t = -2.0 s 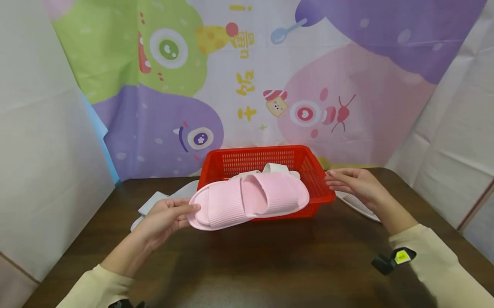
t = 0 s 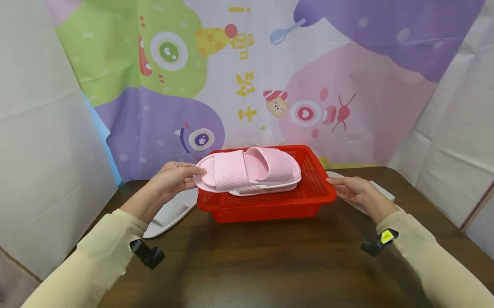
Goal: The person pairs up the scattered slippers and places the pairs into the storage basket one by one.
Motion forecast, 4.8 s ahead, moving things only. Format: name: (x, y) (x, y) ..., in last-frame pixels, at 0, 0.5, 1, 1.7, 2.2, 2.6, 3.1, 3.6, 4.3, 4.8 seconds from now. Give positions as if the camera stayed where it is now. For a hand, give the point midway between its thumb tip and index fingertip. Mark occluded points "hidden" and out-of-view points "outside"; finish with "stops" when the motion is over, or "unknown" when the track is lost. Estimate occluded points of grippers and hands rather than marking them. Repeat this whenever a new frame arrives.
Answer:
nested pair of pink slippers: (247, 169) (251, 166) (254, 158) (262, 164) (264, 163) (266, 163) (261, 163) (266, 170) (273, 179) (272, 184)
left hand: (206, 169) (211, 164) (214, 157) (225, 158) (227, 155) (230, 153) (227, 153) (232, 159) (242, 165) (245, 170)

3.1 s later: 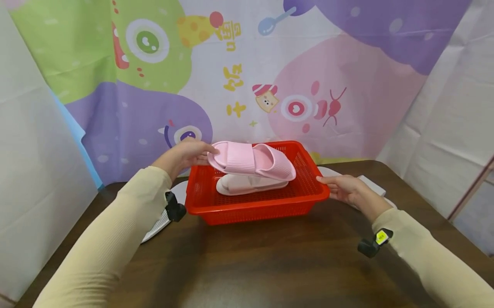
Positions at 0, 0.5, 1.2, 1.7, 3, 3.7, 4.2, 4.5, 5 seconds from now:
nested pair of pink slippers: (252, 161) (257, 169) (264, 177) (264, 183) (259, 192) stops
left hand: (216, 152) (222, 158) (231, 164) (235, 169) (228, 186) (226, 190) (224, 194) (224, 194) (221, 190)

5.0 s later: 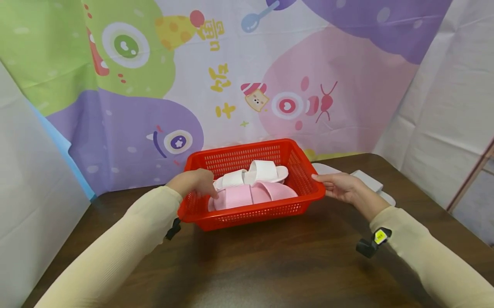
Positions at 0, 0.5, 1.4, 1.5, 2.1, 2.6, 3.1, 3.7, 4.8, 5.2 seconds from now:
left hand: (213, 194) (201, 183) (146, 207) (147, 210) (153, 220) stops
right hand: (306, 176) (305, 175) (306, 175) (306, 175) (305, 175) (315, 175) (337, 172) (345, 178) (347, 189) (347, 189)

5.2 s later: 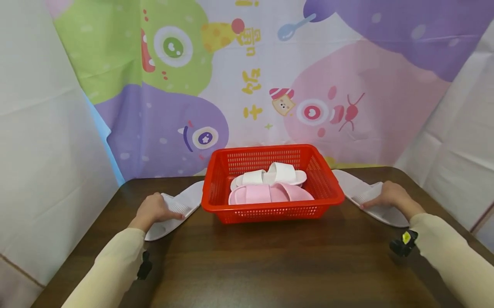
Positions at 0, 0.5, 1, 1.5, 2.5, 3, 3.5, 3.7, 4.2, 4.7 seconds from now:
white ribbed slipper: (173, 211) (169, 215) (162, 218) (157, 216) (156, 213) (160, 211) (161, 209) (162, 208) (165, 206) (167, 203)
white ribbed slipper: (369, 198) (372, 198) (373, 199) (372, 195) (376, 190) (374, 187) (371, 187) (369, 187) (363, 185) (360, 185)
left hand: (174, 209) (167, 213) (159, 216) (153, 215) (151, 211) (154, 209) (155, 205) (156, 204) (158, 202) (161, 201)
right hand: (364, 198) (368, 198) (368, 198) (369, 195) (373, 190) (369, 186) (368, 186) (367, 186) (361, 184) (357, 185)

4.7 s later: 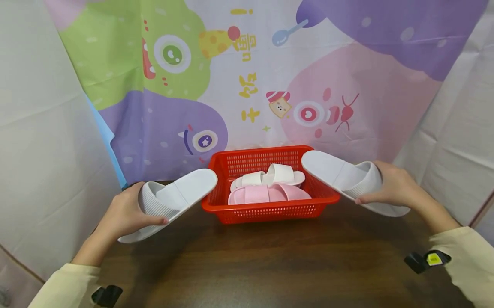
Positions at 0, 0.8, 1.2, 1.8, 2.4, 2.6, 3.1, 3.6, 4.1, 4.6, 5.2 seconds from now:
white ribbed slipper: (168, 204) (177, 203) (180, 204) (190, 204) (193, 205) (195, 205) (200, 203) (204, 204) (208, 203) stops
white ribbed slipper: (355, 183) (351, 186) (344, 188) (326, 187) (321, 187) (318, 187) (314, 186) (307, 187) (304, 189) stops
left hand: (162, 202) (169, 200) (172, 200) (181, 199) (183, 200) (185, 199) (188, 198) (192, 199) (196, 197) stops
right hand: (352, 183) (350, 186) (345, 187) (330, 185) (326, 183) (323, 183) (321, 183) (315, 184) (312, 185) stops

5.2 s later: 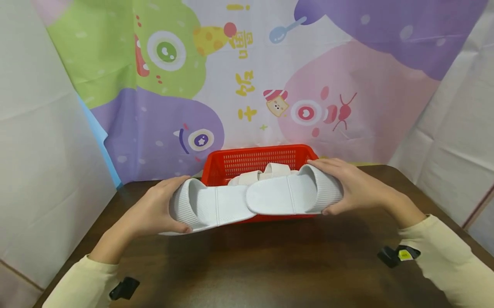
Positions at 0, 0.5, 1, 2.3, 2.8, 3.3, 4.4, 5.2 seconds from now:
white ribbed slipper: (205, 207) (209, 206) (211, 208) (214, 207) (216, 206) stops
white ribbed slipper: (299, 192) (297, 192) (298, 193) (293, 194) (291, 194) (288, 194) (280, 193) (274, 194)
left hand: (193, 200) (195, 200) (197, 200) (200, 199) (202, 199) (202, 198) (206, 197) (210, 197)
right hand: (308, 185) (308, 185) (308, 187) (304, 187) (301, 187) (300, 187) (291, 186) (287, 187)

